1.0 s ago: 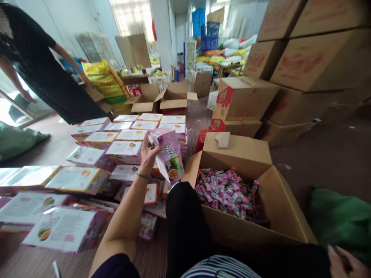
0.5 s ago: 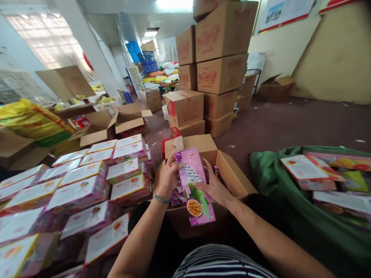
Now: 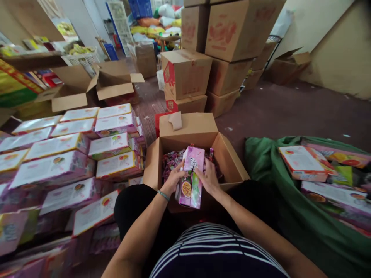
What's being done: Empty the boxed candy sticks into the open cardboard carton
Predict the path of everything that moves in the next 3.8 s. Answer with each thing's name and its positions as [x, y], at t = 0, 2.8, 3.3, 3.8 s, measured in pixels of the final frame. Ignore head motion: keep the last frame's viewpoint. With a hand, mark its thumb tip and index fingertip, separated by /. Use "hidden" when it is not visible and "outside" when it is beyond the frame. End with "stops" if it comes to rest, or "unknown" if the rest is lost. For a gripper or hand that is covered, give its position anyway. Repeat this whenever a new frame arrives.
purple passion fruit candy box: [192, 178] [187, 151] [183, 148] [189, 154]
left hand: [188, 176]/[189, 161] [166, 147]/[174, 147] unknown
right hand: [196, 168]/[198, 159] [195, 156]/[205, 142] [201, 155]/[205, 136] [207, 159]/[212, 138]

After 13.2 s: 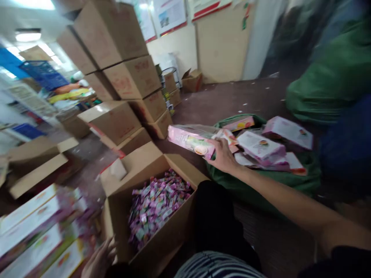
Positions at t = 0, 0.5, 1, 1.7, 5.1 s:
purple passion fruit candy box: [192, 141] [166, 171] [167, 170] [157, 203] hidden
right hand: [207, 155]/[206, 140] [186, 172]/[187, 167] [183, 177]/[179, 165] [187, 225]/[181, 233] unknown

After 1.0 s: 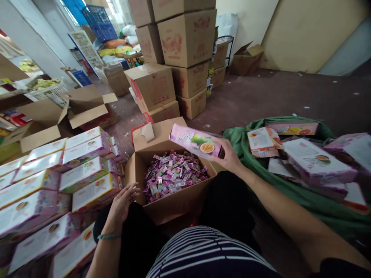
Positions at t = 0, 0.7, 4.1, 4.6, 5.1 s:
purple passion fruit candy box: [197, 143] [184, 167] hidden hidden hidden
left hand: [135, 187]/[136, 185] [153, 170]/[158, 167] [98, 241]/[99, 235] unknown
right hand: [212, 155]/[211, 143] [208, 195]/[203, 199] unknown

